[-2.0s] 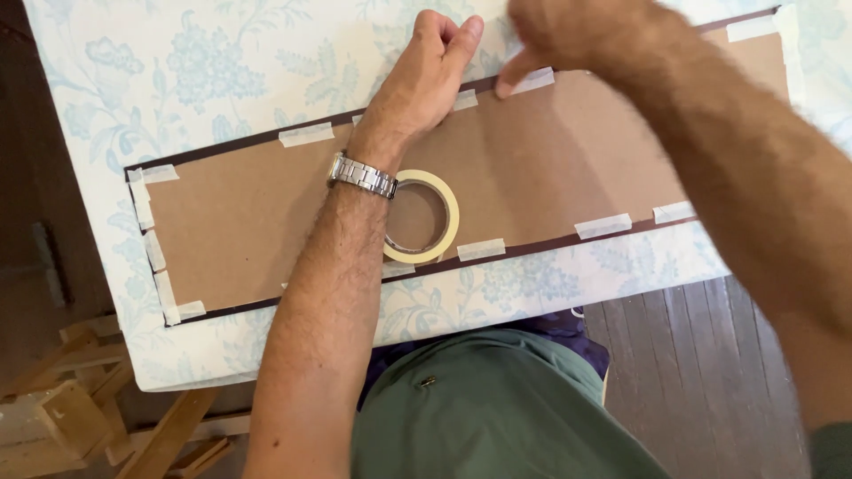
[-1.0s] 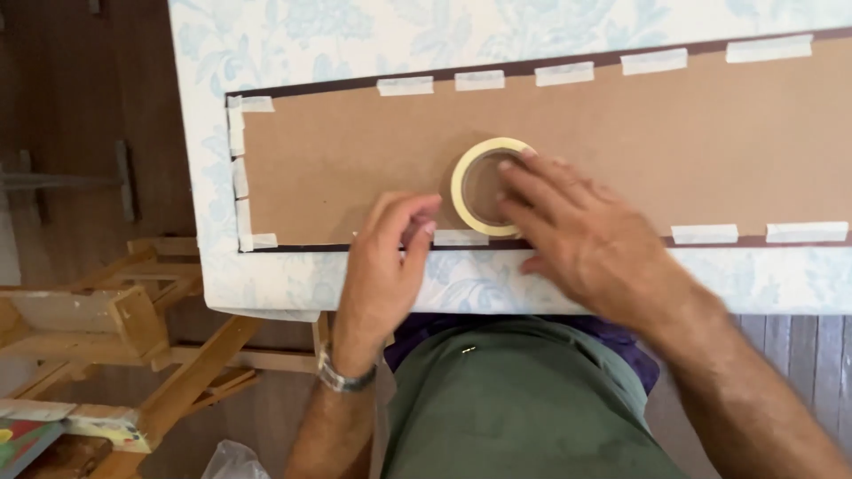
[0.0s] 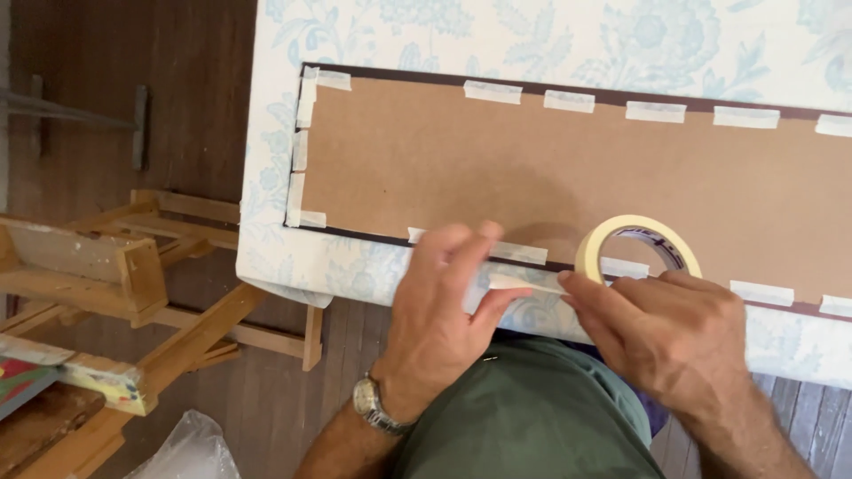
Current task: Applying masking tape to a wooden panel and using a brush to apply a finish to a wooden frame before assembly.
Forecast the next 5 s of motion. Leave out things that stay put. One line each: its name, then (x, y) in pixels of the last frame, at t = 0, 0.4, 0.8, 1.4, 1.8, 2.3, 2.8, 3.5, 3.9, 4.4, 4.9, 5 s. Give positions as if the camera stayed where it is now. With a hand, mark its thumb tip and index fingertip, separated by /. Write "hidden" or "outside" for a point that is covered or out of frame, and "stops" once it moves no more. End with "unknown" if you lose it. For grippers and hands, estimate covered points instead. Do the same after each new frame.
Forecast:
long panel with dark red gradient print and brown backing: (612, 186) (612, 186) (612, 186) (612, 186) (612, 186) (612, 186) (612, 186) (612, 186) (612, 186) (612, 186) (574, 205) (571, 206)
roll of cream masking tape: (638, 269) (626, 282) (731, 251) (741, 173) (741, 173) (741, 173) (741, 173) (741, 173) (741, 173) (741, 173) (761, 180) (783, 203)
short strip of masking tape: (526, 282) (534, 292) (405, 229) (451, 271) (420, 248) (418, 84) (425, 80) (411, 89) stops
left hand: (529, 290)/(491, 228) (519, 282)/(520, 283) (395, 226)/(366, 158) (428, 265)/(432, 233) (396, 240)/(390, 250) (388, 70)/(370, 88) (388, 69)/(382, 81) (382, 71)/(329, 91) (360, 47)/(322, 82) (352, 41)/(348, 82) (357, 59)/(348, 108) (359, 60)/(349, 110)
right hand: (566, 293)/(570, 288) (566, 296)/(551, 302) (611, 261)/(652, 319) (457, 273)/(462, 277) (436, 244)/(453, 245) (433, 73)/(459, 98) (437, 71)/(462, 93) (422, 90)/(494, 75) (424, 102)/(499, 58) (362, 72)/(398, 40) (735, 233)/(754, 199) (793, 257)/(789, 247)

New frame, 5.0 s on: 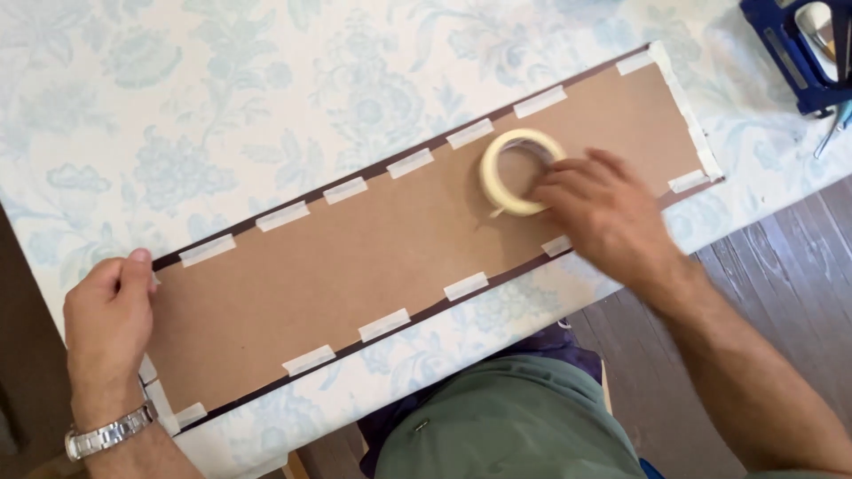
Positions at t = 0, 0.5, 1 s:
long panel with dark red gradient print and brown backing: (426, 237) (408, 228) (416, 243)
roll of cream masking tape: (523, 172) (776, 92) (776, 92)
right hand: (553, 205)/(547, 198) (690, 112)/(692, 91) (640, 92)/(627, 73)

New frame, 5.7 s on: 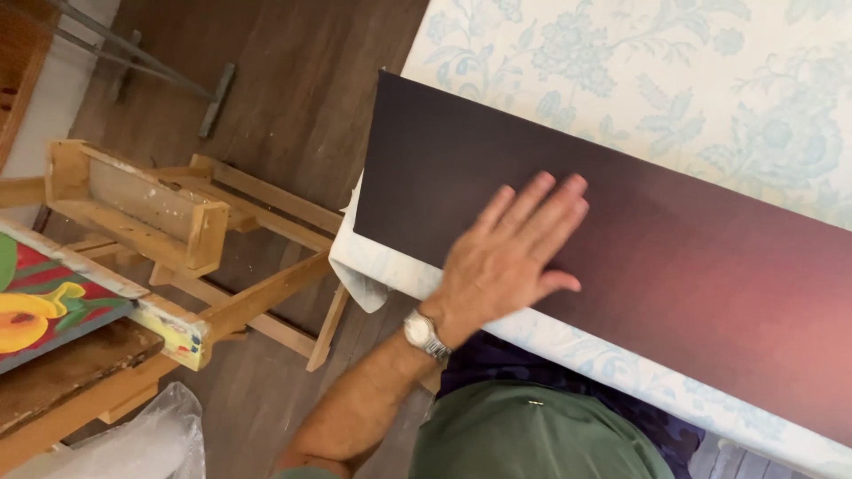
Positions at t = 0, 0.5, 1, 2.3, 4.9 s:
long panel with dark red gradient print and brown backing: (632, 253) (666, 257) (685, 281) (653, 285) outside
left hand: (584, 286)/(585, 200) (412, 106)/(398, 60) (387, 73)/(388, 71) (396, 103)/(395, 95) (463, 309)/(517, 267)

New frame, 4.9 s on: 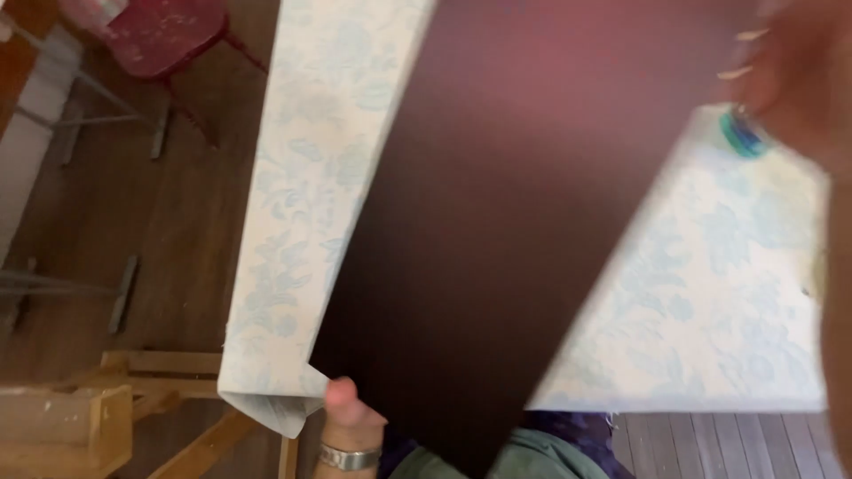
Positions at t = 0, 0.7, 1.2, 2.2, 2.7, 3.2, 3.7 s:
long panel with dark red gradient print and brown backing: (566, 113) (312, 29) (309, 31) (316, 17) stops
left hand: (332, 381)/(376, 329) (178, 134)/(211, 118) (151, 123)/(185, 121) (464, 263)/(456, 220) (346, 289)/(323, 251) (304, 328)/(277, 290) (509, 313)/(512, 284)
right hand: outside/(671, 14) (530, 291)/(522, 282) (528, 295)/(523, 287) (482, 238)/(492, 199) (598, 271)/(620, 228) (682, 310)/(709, 272) (700, 321)/(708, 292)

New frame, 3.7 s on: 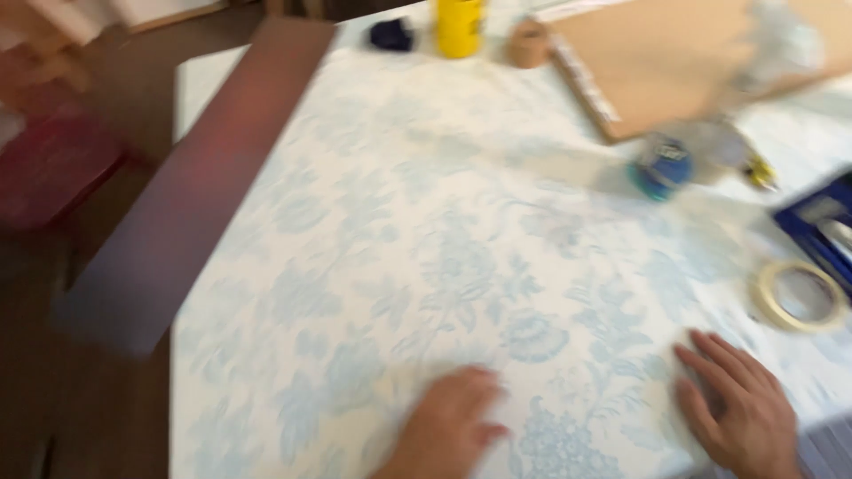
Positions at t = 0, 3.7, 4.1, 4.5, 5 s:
right hand: (682, 382)/(679, 350) outside outside outside unknown

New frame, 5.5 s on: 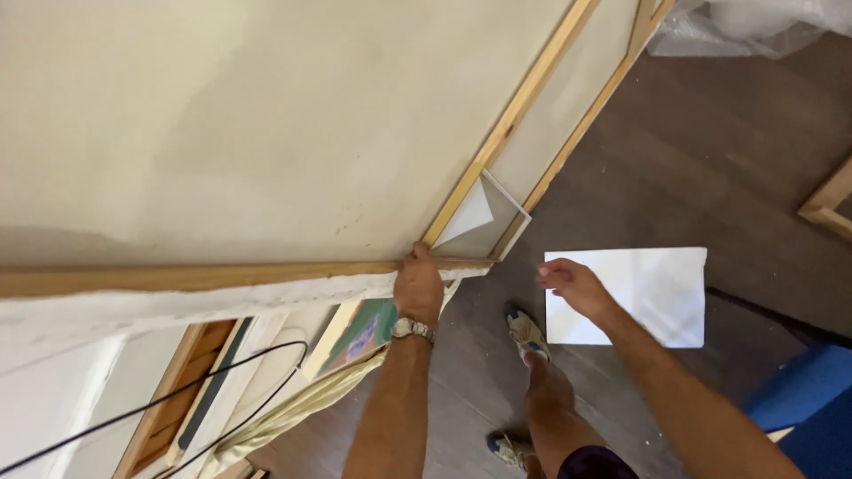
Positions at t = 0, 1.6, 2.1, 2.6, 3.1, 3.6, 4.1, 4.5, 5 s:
long wooden frame with glass: (477, 226) (291, 319) (548, 457) outside outside outside outside outside outside
right hand: (542, 276)/(541, 273) (630, 381)/(575, 371) outside outside outside outside outside outside outside

